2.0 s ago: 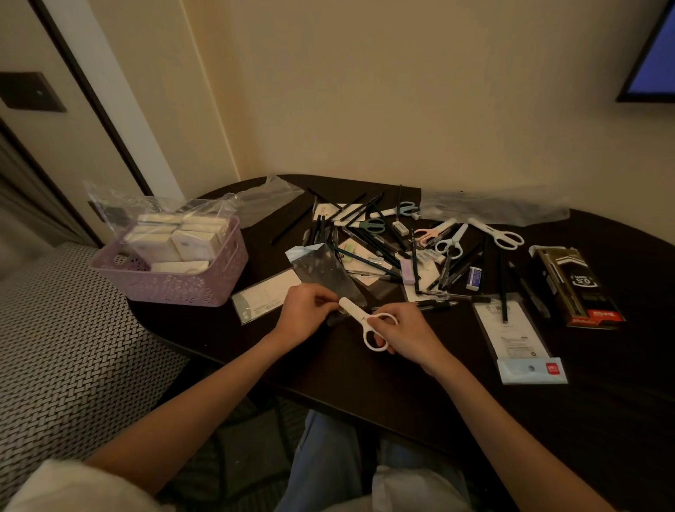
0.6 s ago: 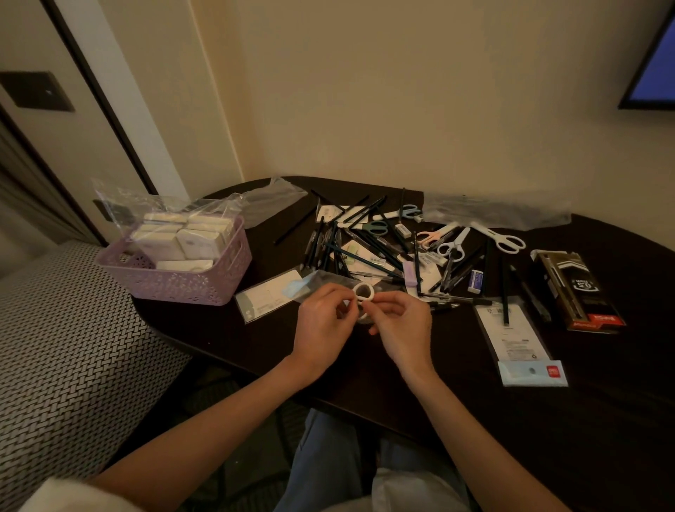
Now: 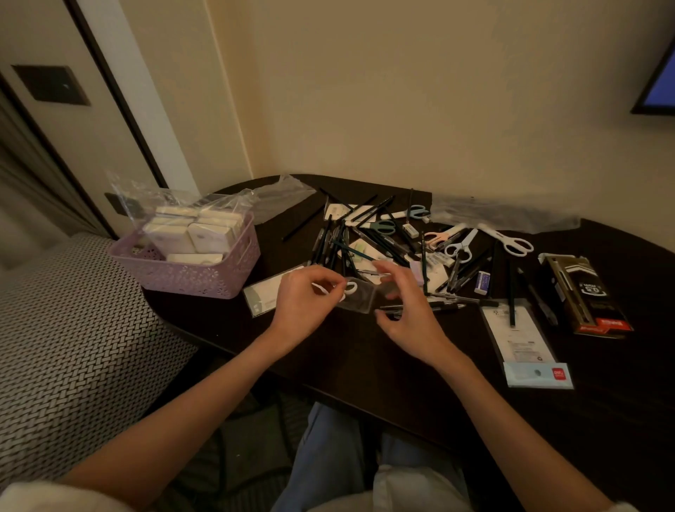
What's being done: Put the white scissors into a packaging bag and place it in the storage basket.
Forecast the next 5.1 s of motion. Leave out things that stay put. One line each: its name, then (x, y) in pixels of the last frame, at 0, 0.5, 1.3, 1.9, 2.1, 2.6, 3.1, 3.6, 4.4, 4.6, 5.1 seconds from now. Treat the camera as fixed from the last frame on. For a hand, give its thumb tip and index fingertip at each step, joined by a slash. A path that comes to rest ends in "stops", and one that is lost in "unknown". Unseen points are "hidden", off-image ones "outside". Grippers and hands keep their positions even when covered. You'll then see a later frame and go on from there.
small white scissors: (337, 289) (324, 321) (323, 324) (324, 323) (324, 322) (322, 273) (258, 198) (193, 209) (173, 248) (183, 253) (190, 259)
clear packaging bag with blue header: (348, 293) (324, 324) (323, 320) (324, 318) (324, 315) (325, 278) (249, 207) (187, 216) (173, 249) (183, 255) (191, 261)
left hand: (343, 283)/(347, 278) (323, 359)/(330, 350) (319, 355)/(317, 349) (312, 370)/(320, 359) (316, 360)/(319, 356) (321, 265)/(321, 259) (224, 175)/(220, 156) (168, 230)/(145, 198) (154, 245)/(167, 239) (160, 250)/(174, 251) (166, 251)/(180, 260)
right hand: (371, 313)/(370, 265) (353, 364)/(347, 357) (342, 350)/(346, 345) (349, 362)/(340, 348) (335, 364)/(339, 342) (349, 265)/(344, 259) (281, 171)/(283, 167) (216, 197)/(218, 196) (195, 248)/(199, 249) (201, 251)/(203, 245) (202, 248)/(204, 242)

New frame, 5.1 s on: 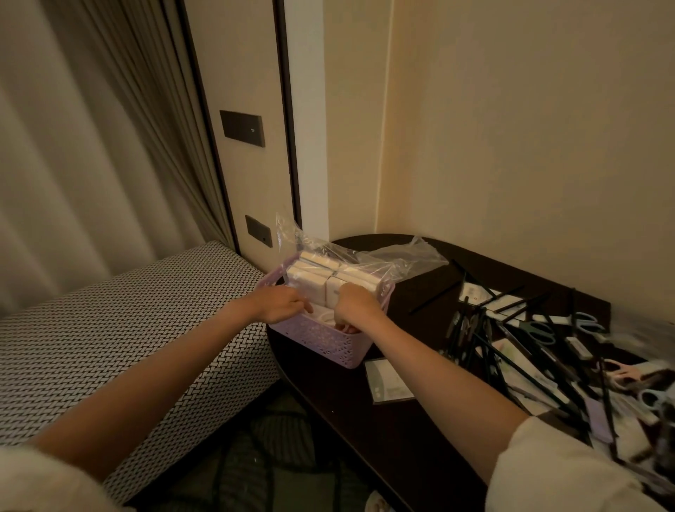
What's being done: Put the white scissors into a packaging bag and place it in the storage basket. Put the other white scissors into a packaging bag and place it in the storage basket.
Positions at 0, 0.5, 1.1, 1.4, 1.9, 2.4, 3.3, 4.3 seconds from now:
bluish-white scissors: (660, 398) (660, 398) (660, 398) (660, 398) (660, 398) (660, 398) (664, 398) outside
clear packaging bag with white card: (388, 380) (388, 380) (388, 380) (388, 380) (436, 376) (442, 405) (580, 359) (572, 375)
left hand: (304, 302)/(311, 311) (320, 304)/(333, 310) (347, 291)/(352, 280) (412, 359)/(420, 346) (436, 397)/(425, 365) (424, 414)/(432, 403) (562, 360)/(571, 352) (556, 371)/(563, 370)
right hand: (340, 309)/(340, 301) (358, 298)/(352, 291) (425, 306)/(426, 293) (495, 381)/(494, 367) (572, 444)/(563, 433) (589, 478)/(582, 455) outside outside

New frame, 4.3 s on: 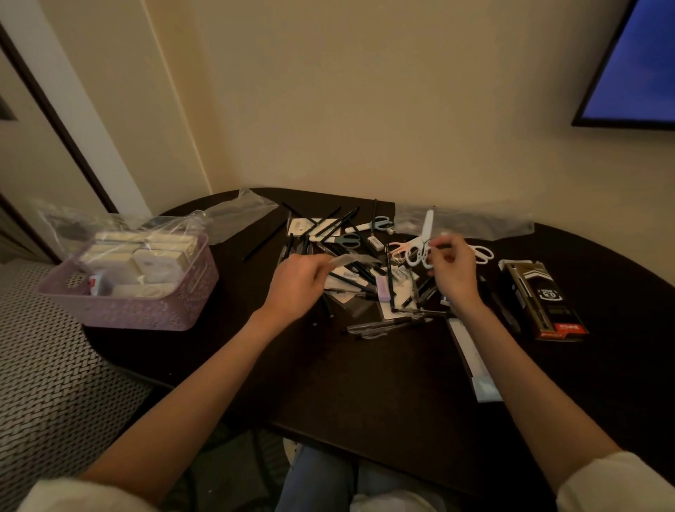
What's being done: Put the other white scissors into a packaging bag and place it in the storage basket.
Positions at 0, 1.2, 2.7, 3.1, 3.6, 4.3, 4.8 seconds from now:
bluish-white scissors: (423, 242) (377, 298) (382, 327) (379, 327) (360, 333) hidden hidden
clear packaging bag with white card: (344, 261) (305, 332) (301, 327) (303, 330) (318, 336) (333, 330) (321, 344)
left hand: (333, 262)/(341, 260) (311, 314)/(327, 290) (322, 350)/(319, 285) (326, 359)/(326, 286) (340, 367)/(340, 294) (355, 357)/(349, 287) (321, 370)/(341, 306)
right hand: (433, 250)/(428, 244) (353, 314)/(365, 307) (395, 320)/(392, 302) (394, 321)/(390, 302) (369, 326)/(379, 309) (358, 331)/(355, 316) (372, 354)/(355, 324)

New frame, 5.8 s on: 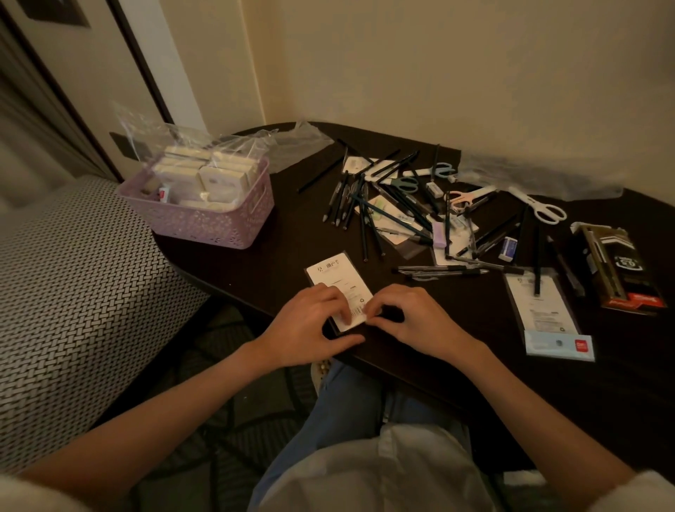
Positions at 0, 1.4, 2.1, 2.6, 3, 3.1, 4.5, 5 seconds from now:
bluish-white scissors: hidden (326, 240) (220, 135) (174, 160) (192, 193) (194, 195) hidden hidden
clear packaging bag with white card: (341, 290) (329, 247) (237, 155) (186, 178) (199, 203) stops
left hand: (362, 335)/(351, 322) (313, 231)/(315, 226) (219, 138)/(217, 127) (165, 155)/(174, 151) (181, 182)/(191, 180) (184, 187)/(188, 181) (294, 156)/(294, 132) (434, 239)/(444, 214)
right hand: (366, 323)/(363, 314) (341, 220)/(352, 254) (251, 125)/(247, 125) (201, 176)/(218, 179) (217, 186)/(215, 178) (221, 183)/(217, 180) (367, 175)/(368, 165) (534, 266)/(533, 260)

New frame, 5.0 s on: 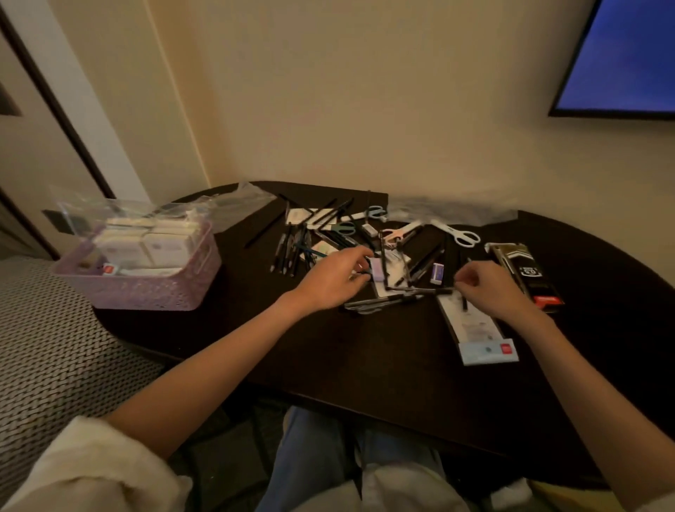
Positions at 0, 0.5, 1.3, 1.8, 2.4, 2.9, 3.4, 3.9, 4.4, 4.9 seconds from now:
large white scissors: (457, 233) (457, 233) (457, 233) (451, 229) (447, 230) (435, 223) (396, 227) (386, 241) (372, 256) (381, 282)
packaging bag with white card and blue header: (477, 330) (468, 322) (426, 262) (383, 231) (373, 227) (367, 232) (352, 257) (333, 291) (321, 279) (319, 310)
left hand: (368, 274)/(373, 251) (389, 311)/(395, 290) (388, 264)/(392, 273) (362, 238)/(366, 239) (354, 242)/(358, 246) (351, 242)/(352, 247) (342, 256)/(346, 251) (340, 272)/(353, 246) (317, 296)/(337, 274) (340, 340)/(347, 282)
right hand: (455, 285)/(454, 280) (445, 343)/(474, 307) (431, 273)/(422, 275) (450, 246)/(448, 243) (452, 246)/(452, 230) (442, 235)/(444, 226) (371, 233)/(370, 242) (364, 260)/(361, 258) (353, 280)/(352, 275) (366, 303)/(361, 302)

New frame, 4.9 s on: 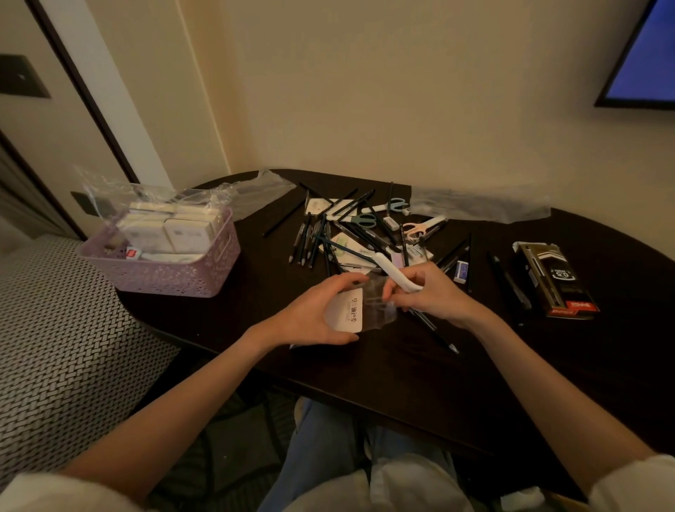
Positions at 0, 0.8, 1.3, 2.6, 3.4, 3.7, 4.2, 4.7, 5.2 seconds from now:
large white scissors: (404, 280) (415, 299) (379, 293) (360, 289) hidden hidden hidden hidden hidden
packaging bag with white card and blue header: (346, 310) (345, 313) (340, 307) (345, 293) (334, 284) (338, 283) (341, 289) stops
left hand: (359, 337)/(368, 277) (353, 337)/(371, 282) (354, 329)/(368, 269) (364, 316)/(351, 244) (356, 286)/(318, 231) (318, 248)/(318, 229) (326, 249)/(331, 239) (323, 252)/(329, 242) (336, 258)/(324, 240)
right hand: (387, 301)/(383, 299) (408, 307)/(406, 301) (380, 290)/(378, 290) (362, 283)/(358, 283) (358, 261)/(358, 253) (359, 244)/(355, 239) (351, 251)/(349, 236) (365, 258)/(355, 249) (356, 263)/(354, 252)

